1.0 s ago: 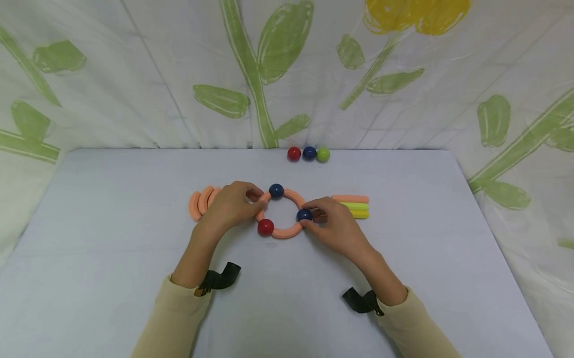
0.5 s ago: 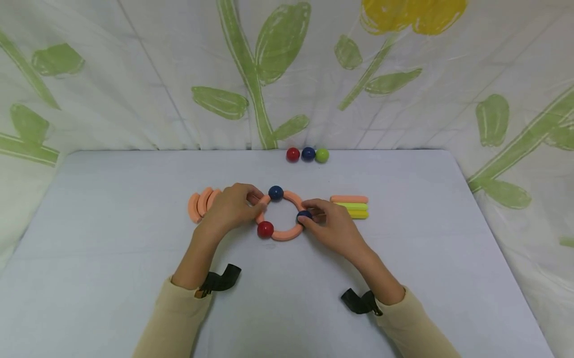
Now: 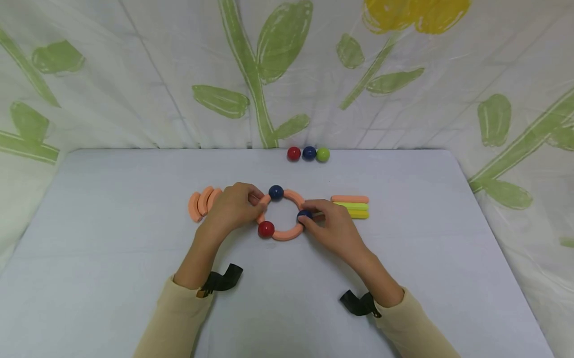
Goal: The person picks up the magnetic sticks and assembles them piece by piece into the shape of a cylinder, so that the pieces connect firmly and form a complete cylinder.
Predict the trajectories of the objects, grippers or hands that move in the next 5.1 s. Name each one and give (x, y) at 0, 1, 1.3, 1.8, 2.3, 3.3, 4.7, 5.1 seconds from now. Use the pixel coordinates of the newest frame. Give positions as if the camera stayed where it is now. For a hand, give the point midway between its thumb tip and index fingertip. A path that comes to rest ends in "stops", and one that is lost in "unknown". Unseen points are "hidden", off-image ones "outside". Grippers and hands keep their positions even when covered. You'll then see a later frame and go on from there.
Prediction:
yellow magnetic stick: (357, 214) (357, 214) (357, 214) (352, 213) (347, 213) (343, 220) (309, 204) (308, 207)
right hand: (297, 214) (297, 215) (297, 214) (318, 210) (336, 215) (332, 218) (306, 205) (305, 208)

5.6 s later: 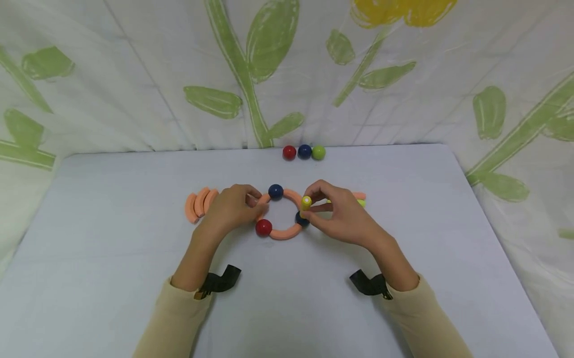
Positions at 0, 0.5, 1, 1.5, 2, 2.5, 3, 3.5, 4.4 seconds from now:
yellow magnetic stick: (305, 207) (301, 212) (299, 219) stops
light green magnetic stick: (361, 203) (361, 203) (361, 203) (361, 203) (361, 203) (342, 204) (342, 207) (338, 210) (292, 177)
right hand: (300, 210) (297, 218) (296, 227) (295, 228) (331, 201) (333, 207) (335, 207) (334, 210) (294, 179)

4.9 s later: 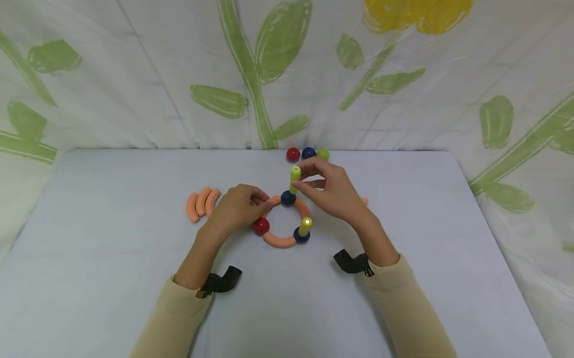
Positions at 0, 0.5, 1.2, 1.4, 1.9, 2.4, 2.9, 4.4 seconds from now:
yellow magnetic stick: (305, 227) (305, 227) (305, 226) (305, 222) (306, 218) (306, 218) (309, 211) (307, 199)
light green magnetic stick: (294, 180) (290, 185) (290, 184) (285, 184) (280, 183) (279, 184) (270, 188) (264, 194)
straight pink magnetic stick: (364, 201) (364, 201) (364, 201) (364, 201) (364, 201) (342, 207) stops
right hand: (291, 181) (288, 186) (292, 186) (298, 186) (321, 196) (331, 206) stops

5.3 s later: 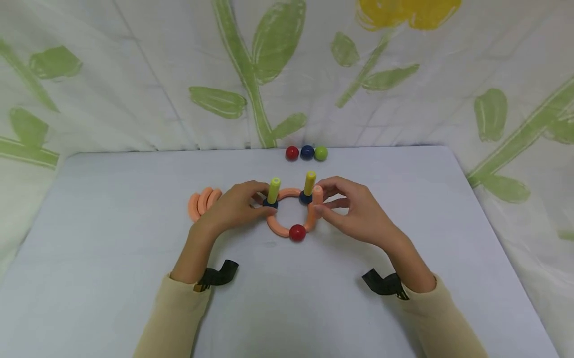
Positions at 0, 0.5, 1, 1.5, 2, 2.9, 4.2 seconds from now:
yellow magnetic stick: (309, 183) (308, 184) (308, 184) (300, 178) (292, 174) stops
light green magnetic stick: (274, 190) (269, 194) (269, 194) (265, 196) (264, 200) stops
straight pink magnetic stick: (317, 200) (301, 219) (299, 222) (302, 214) stops
left hand: (271, 206) (268, 207) (268, 207) (264, 212) (263, 218) stops
right hand: (311, 203) (297, 224) (294, 228) (295, 222) (298, 215) (301, 223) (298, 160)

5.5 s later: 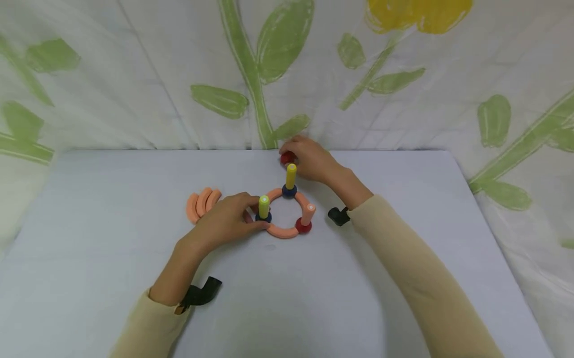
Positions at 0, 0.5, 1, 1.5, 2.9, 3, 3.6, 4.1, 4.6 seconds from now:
red magnetic ball: (288, 158) (296, 155) (304, 160) (288, 174) (262, 197) stops
right hand: (281, 160) (289, 159) (298, 164) (282, 181) (256, 202) (256, 202) (262, 196) (296, 166) (310, 147)

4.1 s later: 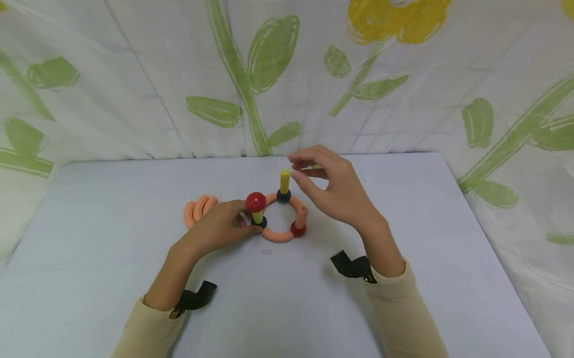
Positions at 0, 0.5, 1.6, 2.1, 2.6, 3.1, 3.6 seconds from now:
green magnetic ball: (317, 166) (317, 166) (318, 164) (319, 166) (319, 167) (306, 156) (293, 155)
right hand: (287, 170) (301, 152) (313, 164) (313, 167) (314, 167) (301, 161) (289, 159)

